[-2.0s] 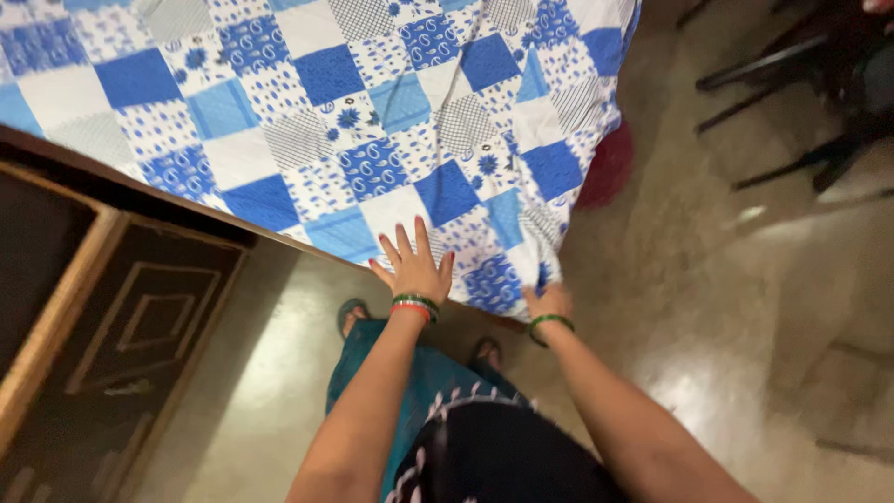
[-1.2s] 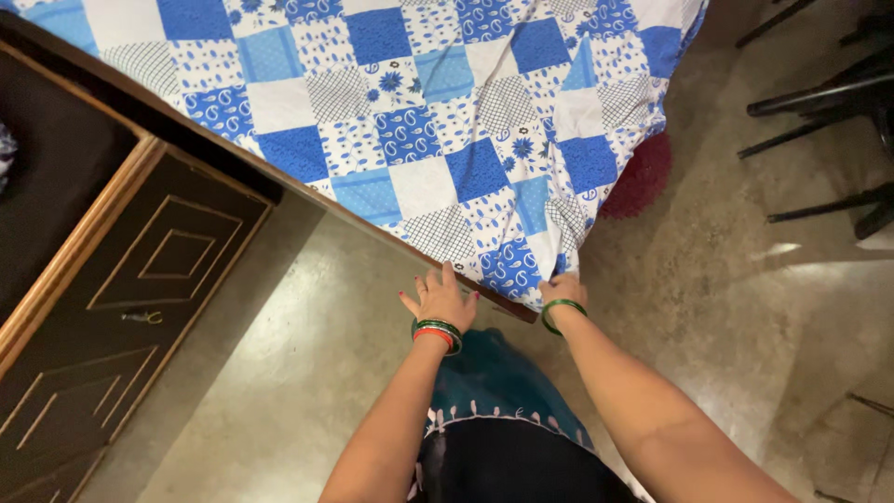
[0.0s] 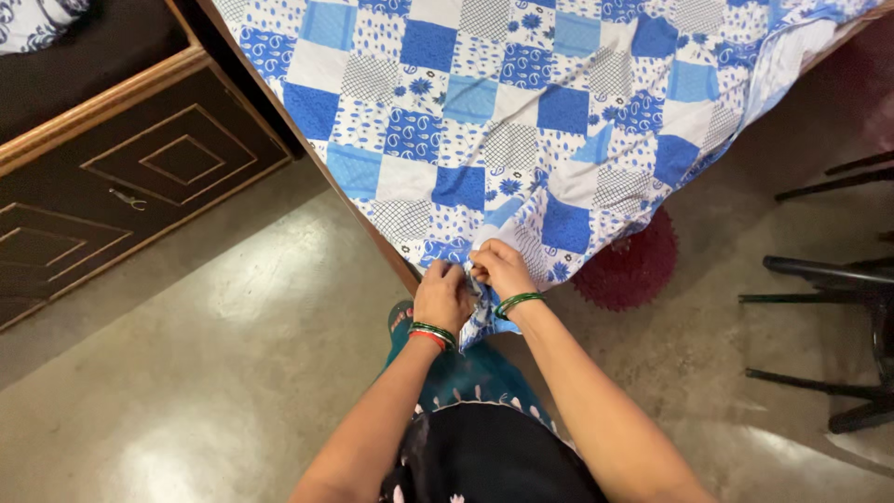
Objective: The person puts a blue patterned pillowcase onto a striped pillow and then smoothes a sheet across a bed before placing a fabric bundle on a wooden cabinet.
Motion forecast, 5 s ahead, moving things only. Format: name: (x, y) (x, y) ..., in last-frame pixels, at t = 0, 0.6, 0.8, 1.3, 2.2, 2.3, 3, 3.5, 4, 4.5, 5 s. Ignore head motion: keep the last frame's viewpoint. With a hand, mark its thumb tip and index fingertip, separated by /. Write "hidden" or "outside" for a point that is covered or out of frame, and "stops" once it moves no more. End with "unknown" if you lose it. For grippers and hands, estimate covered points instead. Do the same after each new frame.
blue and white patchwork bedsheet: (489, 112) (506, 78) (513, 84) (496, 73) (482, 95) (479, 89) (508, 62) (472, 7) outside outside outside
left hand: (462, 283)/(461, 276) (439, 275)/(440, 278) (410, 229)/(413, 235) (443, 240)/(443, 247) (473, 233)/(478, 236) (479, 234)/(482, 235) (493, 261)/(496, 257) (324, 194)/(339, 185) (252, 154)/(267, 145) (320, 152)/(334, 189) (204, 95)/(217, 92)
right hand: (474, 253)/(479, 263) (480, 228)/(483, 240) (474, 226)/(466, 236) (461, 250)/(468, 225) (488, 236)/(491, 222) (506, 232)/(509, 228) (445, 229)/(444, 216) (374, 193)/(371, 183) (283, 120)/(296, 143) (267, 147)/(289, 144) (237, 119)/(257, 125)

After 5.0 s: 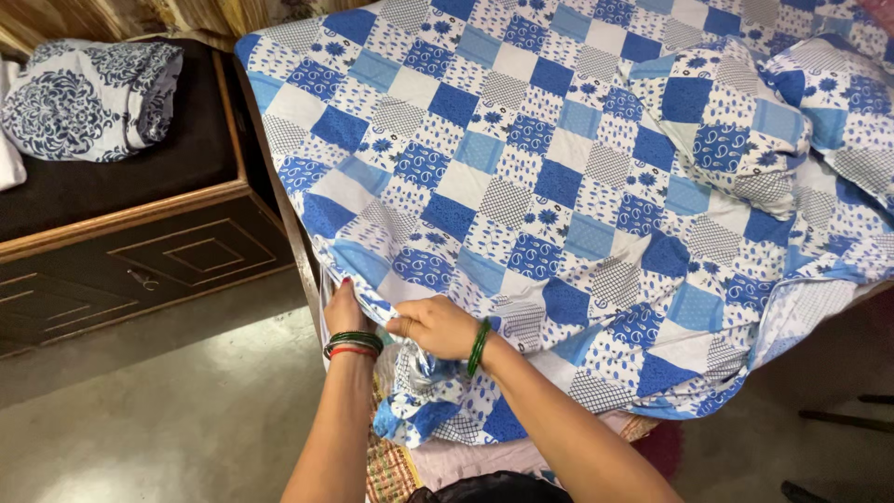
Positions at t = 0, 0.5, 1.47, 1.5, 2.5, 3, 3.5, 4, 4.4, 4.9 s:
blue and white patchwork bedsheet: (538, 196) (533, 190) (531, 169) (530, 168) (526, 191) (527, 186) (527, 182) (532, 180) (527, 187) (526, 192)
left hand: (345, 279)/(355, 277) (381, 274)/(388, 297) (385, 236)/(384, 252) (390, 240)/(388, 255) (382, 216)/(378, 232) (443, 265)/(434, 280) (412, 188)/(402, 228) (435, 216)/(424, 231) (473, 250)/(464, 257) (442, 184)/(433, 222)
right hand: (389, 326)/(400, 328) (359, 249)/(367, 262) (398, 246)/(403, 267) (395, 235)/(400, 257) (407, 292)/(426, 305) (416, 211)/(436, 229) (428, 237)/(430, 245) (463, 245)/(465, 276) (449, 197)/(455, 222) (469, 218)/(478, 251)

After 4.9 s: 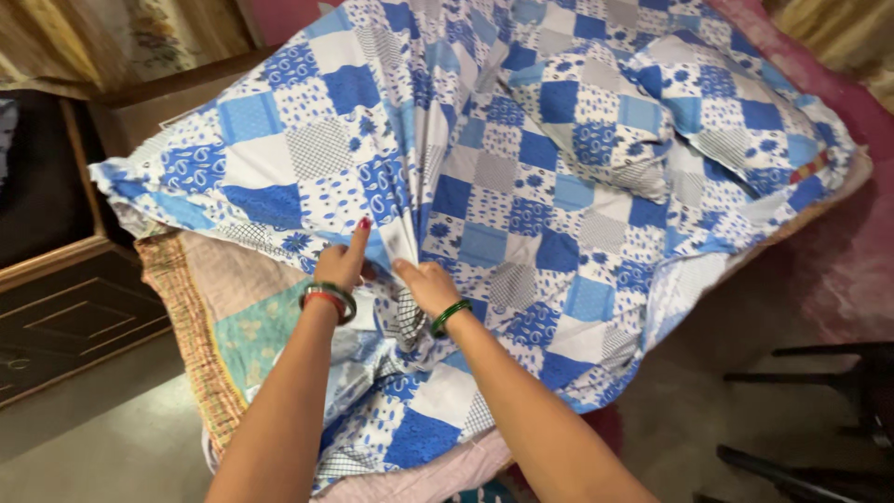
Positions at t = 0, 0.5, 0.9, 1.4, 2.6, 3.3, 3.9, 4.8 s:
blue and white patchwork bedsheet: (454, 224) (461, 222) (458, 212) (467, 260) (498, 272) (458, 251) (475, 252) (392, 185)
left hand: (363, 228)/(361, 269) (397, 264)/(385, 283) (445, 295)/(430, 317) (425, 316)/(413, 333) (452, 292)/(448, 286) (457, 364)/(454, 347) (445, 337)/(416, 314) (641, 327)/(603, 296)
right hand: (398, 263)/(414, 293) (423, 293)/(429, 319) (447, 310)/(451, 336) (456, 336)/(466, 360) (523, 439)/(514, 416) (498, 358)/(504, 347) (550, 342)/(540, 348) (694, 314)/(681, 323)

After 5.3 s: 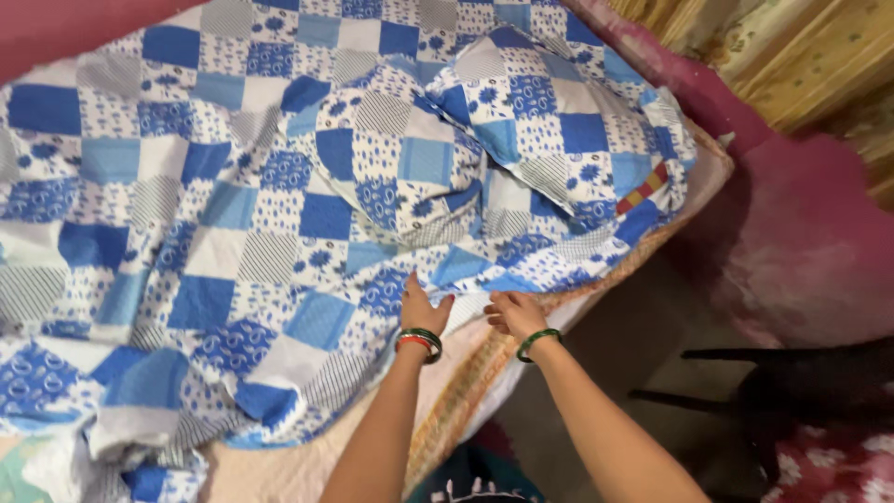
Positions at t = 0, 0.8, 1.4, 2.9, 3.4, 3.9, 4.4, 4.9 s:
blue patchwork pillowcase: (398, 161) (398, 161) (410, 157) (365, 203) (381, 219) (388, 217) (380, 211) (377, 210)
mustard yellow striped pillow: hidden hidden hidden (428, 278) (447, 288) (448, 295) (419, 297) (416, 287)
left hand: (449, 297)/(408, 273) (430, 225)/(390, 199) (449, 226)/(421, 197) (383, 296)/(365, 301) (396, 304)/(388, 292) (388, 310)/(385, 303) (389, 307)/(383, 293) (387, 285)/(387, 292)
right hand: (495, 292)/(490, 301) (477, 225)/(475, 240) (460, 198)/(464, 209) (436, 288)/(434, 256) (414, 296)/(411, 282) (417, 328)/(409, 295) (417, 317)/(413, 276) (416, 299)/(425, 290)

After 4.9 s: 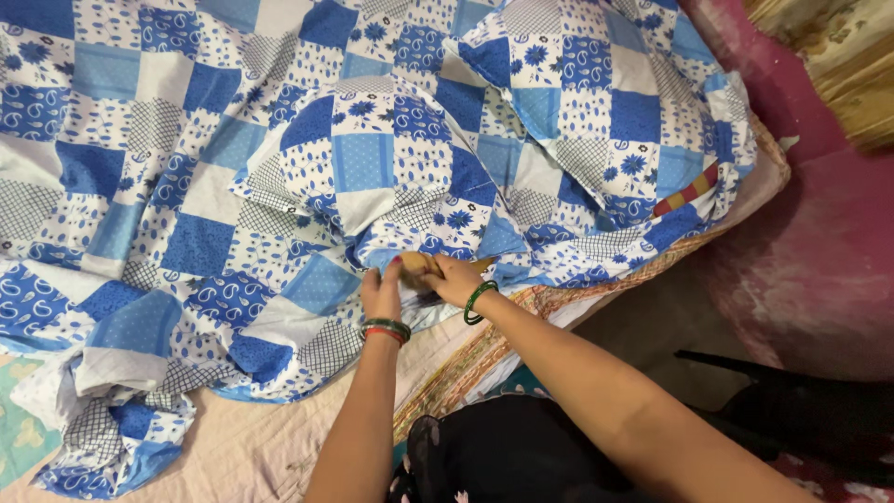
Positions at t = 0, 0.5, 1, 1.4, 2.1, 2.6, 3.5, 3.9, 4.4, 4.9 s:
blue patchwork pillowcase: (377, 175) (365, 168) (356, 169) (381, 157) (370, 149) (373, 149) (326, 156) (292, 209) (319, 214) (330, 203)
mustard yellow striped pillow: (422, 265) (435, 219) (452, 194) (405, 211) (406, 215) (350, 215) (392, 206) (467, 246) (453, 208) (463, 208)
left hand: (390, 264)/(390, 271) (365, 177)/(359, 188) (405, 212)/(386, 218) (450, 208)/(446, 189) (425, 206)/(439, 198) (309, 194)/(329, 181) (351, 262)/(349, 254) (405, 183)/(387, 187) (298, 182)/(292, 202) (399, 217)/(339, 188)
right hand: (422, 281)/(433, 269) (446, 239)/(459, 219) (456, 180)/(457, 170) (408, 218)/(420, 189) (493, 219)/(498, 200) (517, 206)/(531, 195) (415, 171)/(413, 141) (473, 228)/(443, 188) (533, 187)/(524, 155) (416, 239)/(421, 183)

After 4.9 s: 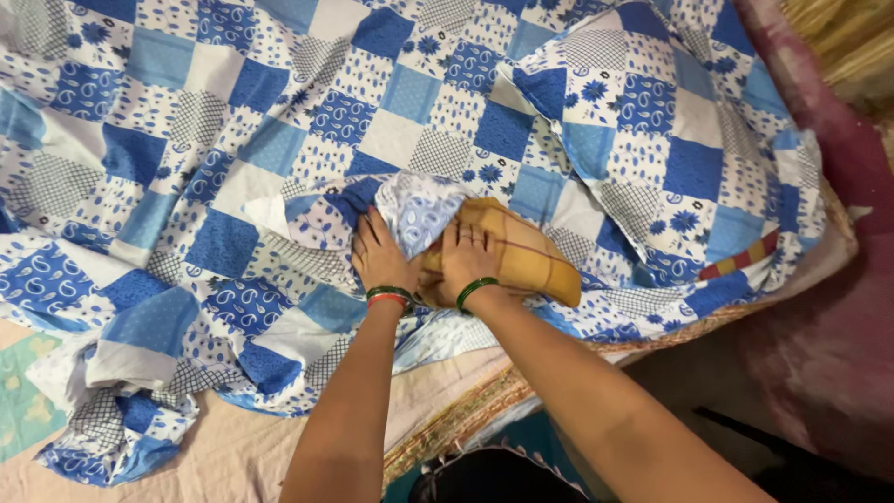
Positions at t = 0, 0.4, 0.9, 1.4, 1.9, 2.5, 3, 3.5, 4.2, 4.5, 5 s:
blue patchwork pillowcase: (356, 224) (370, 227) (404, 204) (445, 203) (491, 165) (470, 172) (393, 150) (428, 188) (380, 199) (385, 204) (405, 230)
mustard yellow striped pillow: (492, 256) (499, 267) (515, 254) (547, 265) (576, 240) (552, 254) (499, 242) (513, 258) (492, 258) (478, 272) (499, 259)
left hand: (424, 250)/(369, 210) (362, 235)/(362, 216) (377, 239)/(332, 211) (432, 229)/(377, 197) (474, 195)/(460, 137) (443, 175)/(428, 134) (369, 148)/(378, 97) (406, 201)/(406, 195) (341, 196)/(330, 169) (349, 191)/(336, 168) (373, 198)/(365, 191)
right hand: (436, 278)/(453, 222) (471, 251)/(477, 220) (555, 261)/(561, 227) (473, 272)/(476, 222) (518, 218)/(517, 186) (537, 227)/(521, 213) (487, 227)/(474, 211) (414, 259)/(441, 205) (397, 266)/(422, 231) (417, 264)/(430, 228) (500, 235)/(507, 209)

